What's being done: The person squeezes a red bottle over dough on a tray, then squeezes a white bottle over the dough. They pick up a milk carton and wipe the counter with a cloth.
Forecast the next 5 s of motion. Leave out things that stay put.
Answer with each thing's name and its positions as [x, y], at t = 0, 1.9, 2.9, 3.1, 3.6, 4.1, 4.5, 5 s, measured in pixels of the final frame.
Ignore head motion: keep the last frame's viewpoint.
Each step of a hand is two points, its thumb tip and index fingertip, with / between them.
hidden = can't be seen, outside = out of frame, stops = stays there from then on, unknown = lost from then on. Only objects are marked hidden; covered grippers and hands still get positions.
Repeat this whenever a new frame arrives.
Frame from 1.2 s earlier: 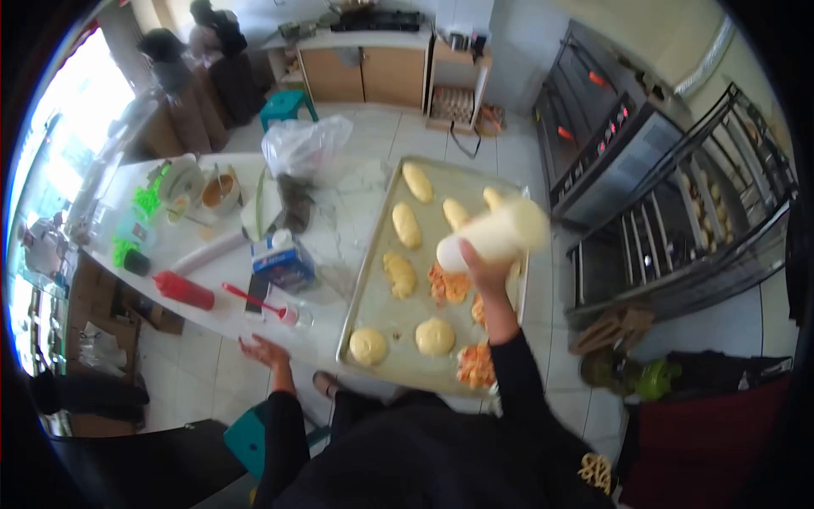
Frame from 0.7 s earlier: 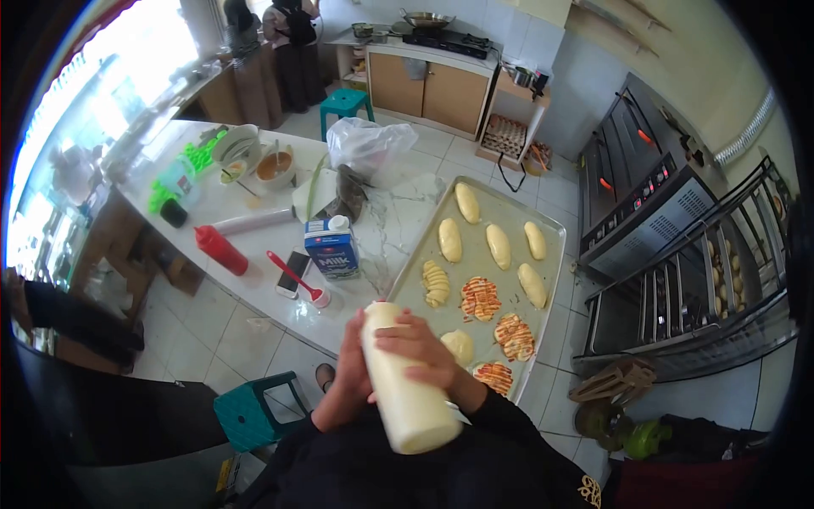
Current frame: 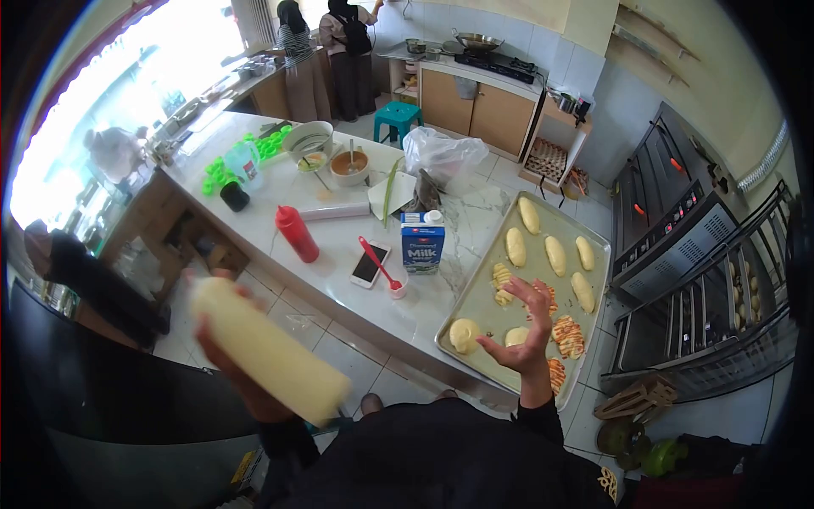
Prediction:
white mayonnaise squeeze bottle: [267, 350] [117, 334] [525, 327] [630, 290] [582, 257] [578, 253] [565, 251] [573, 248]
left hand: [193, 324]/[193, 274] [103, 351]/[96, 330] [468, 383]/[401, 328] [502, 368]/[467, 304] [393, 330]/[380, 314] [385, 334]/[371, 320] [377, 338]/[364, 326] [378, 340]/[366, 328]
right hand: [477, 334]/[524, 292] [374, 352]/[382, 334] [555, 344]/[549, 285] [635, 300]/[640, 263] [573, 257]/[589, 246] [563, 255]/[580, 241] [550, 254]/[565, 240] [558, 250]/[572, 238]

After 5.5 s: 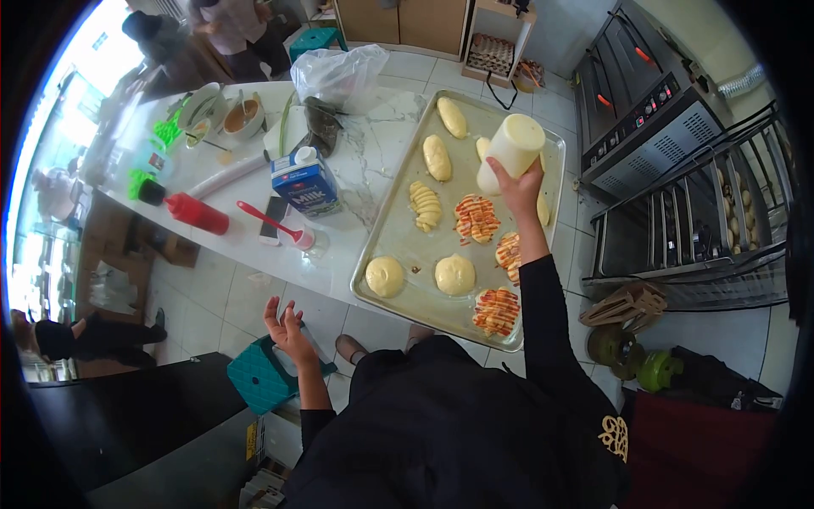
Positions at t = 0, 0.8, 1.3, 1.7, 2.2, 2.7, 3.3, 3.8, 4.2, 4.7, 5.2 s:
white mayonnaise squeeze bottle: [510, 153] [500, 160] [514, 162] [520, 166] [527, 174] [511, 183] [532, 188] [566, 225] [590, 285] [596, 347] [583, 320]
right hand: [488, 157]/[506, 141] [480, 167]/[499, 147] [491, 170]/[512, 148] [496, 174]/[517, 153] [504, 178]/[528, 158] [491, 187]/[513, 168] [510, 190]/[532, 174] [579, 212]/[579, 207] [614, 281]/[602, 268] [618, 345]/[609, 330] [604, 314]/[593, 301]

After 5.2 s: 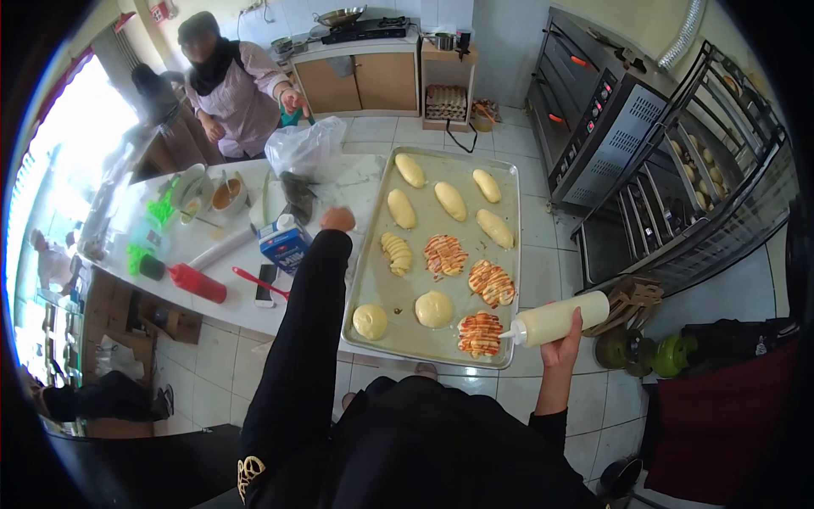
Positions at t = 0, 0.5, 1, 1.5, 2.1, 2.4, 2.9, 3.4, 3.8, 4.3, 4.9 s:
white mayonnaise squeeze bottle: [560, 319] [567, 327] [562, 328] [562, 330] [558, 336] [560, 337] [549, 315] [534, 235] [495, 226] [501, 219] [513, 224]
left hand: [344, 213]/[346, 200] [342, 218]/[341, 215] [346, 219]/[345, 217] [346, 220]/[344, 217] [347, 222]/[346, 216] [341, 212]/[344, 200] [266, 107]/[229, 73] [273, 324]/[258, 336] [275, 314]/[262, 327] unknown
right hand: [578, 307]/[565, 299] [588, 316]/[574, 307] [582, 318]/[569, 310] [584, 320]/[569, 310] [583, 325]/[566, 316] [584, 327]/[569, 319] [573, 305]/[554, 294] [508, 239]/[530, 225] [472, 236]/[491, 215] [480, 226]/[500, 208] [490, 230]/[511, 211]

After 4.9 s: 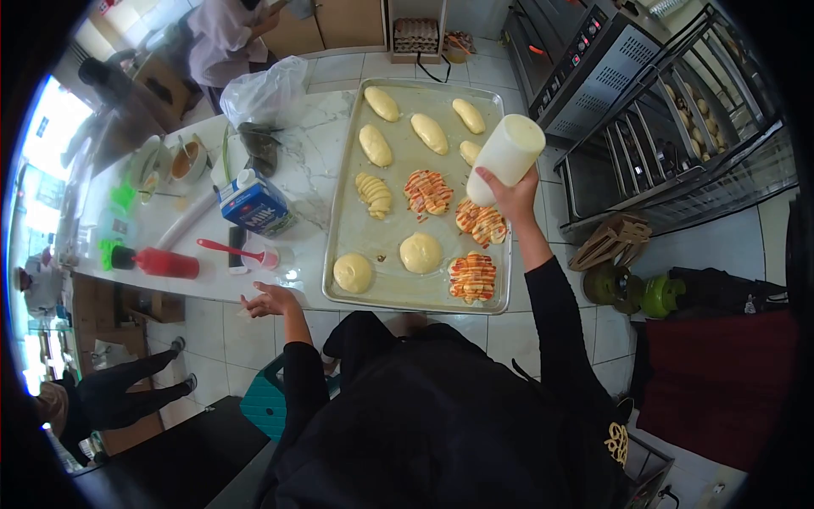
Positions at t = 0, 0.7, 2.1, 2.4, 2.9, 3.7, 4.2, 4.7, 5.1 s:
white mayonnaise squeeze bottle: [506, 158] [528, 163] [545, 192] [556, 197] [562, 228] [555, 219] [553, 228] [560, 230] [541, 232]
right hand: [480, 165]/[504, 143] [501, 168]/[525, 151] [519, 196]/[546, 177] [529, 199]/[560, 183] [578, 221]/[569, 210] [572, 224]/[551, 199] [576, 226]/[542, 203] [542, 226]/[560, 216] [503, 233]/[530, 223]

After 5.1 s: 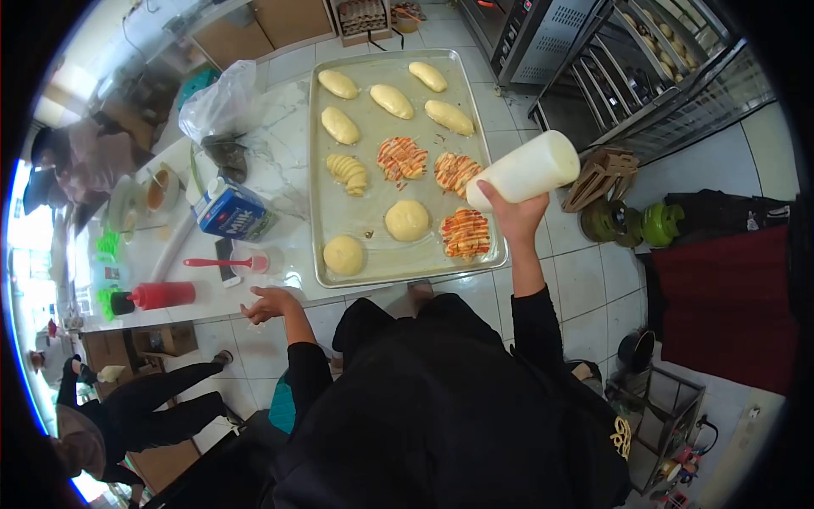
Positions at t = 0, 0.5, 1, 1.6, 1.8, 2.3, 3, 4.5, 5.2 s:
white mayonnaise squeeze bottle: [523, 172] [496, 176] [508, 175] [522, 177] [496, 180] [497, 189] [521, 199] [521, 214] [514, 227]
right hand: [483, 180]/[509, 165] [461, 184]/[491, 167] [475, 181]/[507, 170] [492, 182]/[521, 174] [461, 188]/[491, 173] [460, 197]/[492, 182] [488, 200]/[520, 189] [488, 210]/[520, 190] [477, 234]/[502, 214]

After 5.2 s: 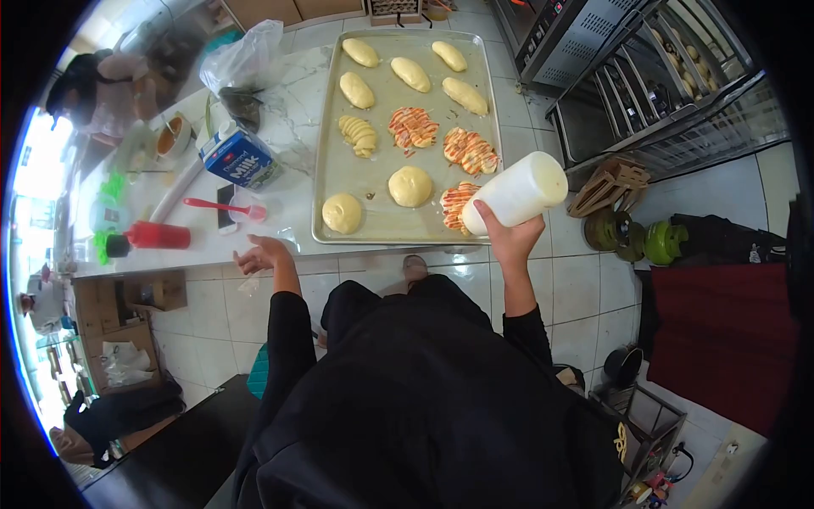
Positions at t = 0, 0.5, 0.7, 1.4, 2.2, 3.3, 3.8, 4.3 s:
white mayonnaise squeeze bottle: [515, 193] [520, 192] [519, 186] [376, 167] [182, 294] [174, 239] stops
small clear cup with red pastry brush: [249, 211] [249, 211] [249, 211] [249, 211] [249, 211] [249, 211] [249, 211] [211, 189]
left hand: [248, 232]/[233, 251] [248, 231]/[233, 252] [246, 232]/[233, 253] [266, 280]/[239, 285] [213, 287]/[181, 276] [202, 254]/[189, 253] [254, 225]/[213, 210] [214, 182]/[183, 193]
right hand: [478, 200]/[505, 185] [486, 197]/[513, 184] [487, 191]/[514, 179] [415, 134]/[371, 144] [194, 291]/[200, 301] [228, 312]/[231, 297] [269, 292]/[270, 277] [306, 259]/[304, 247]

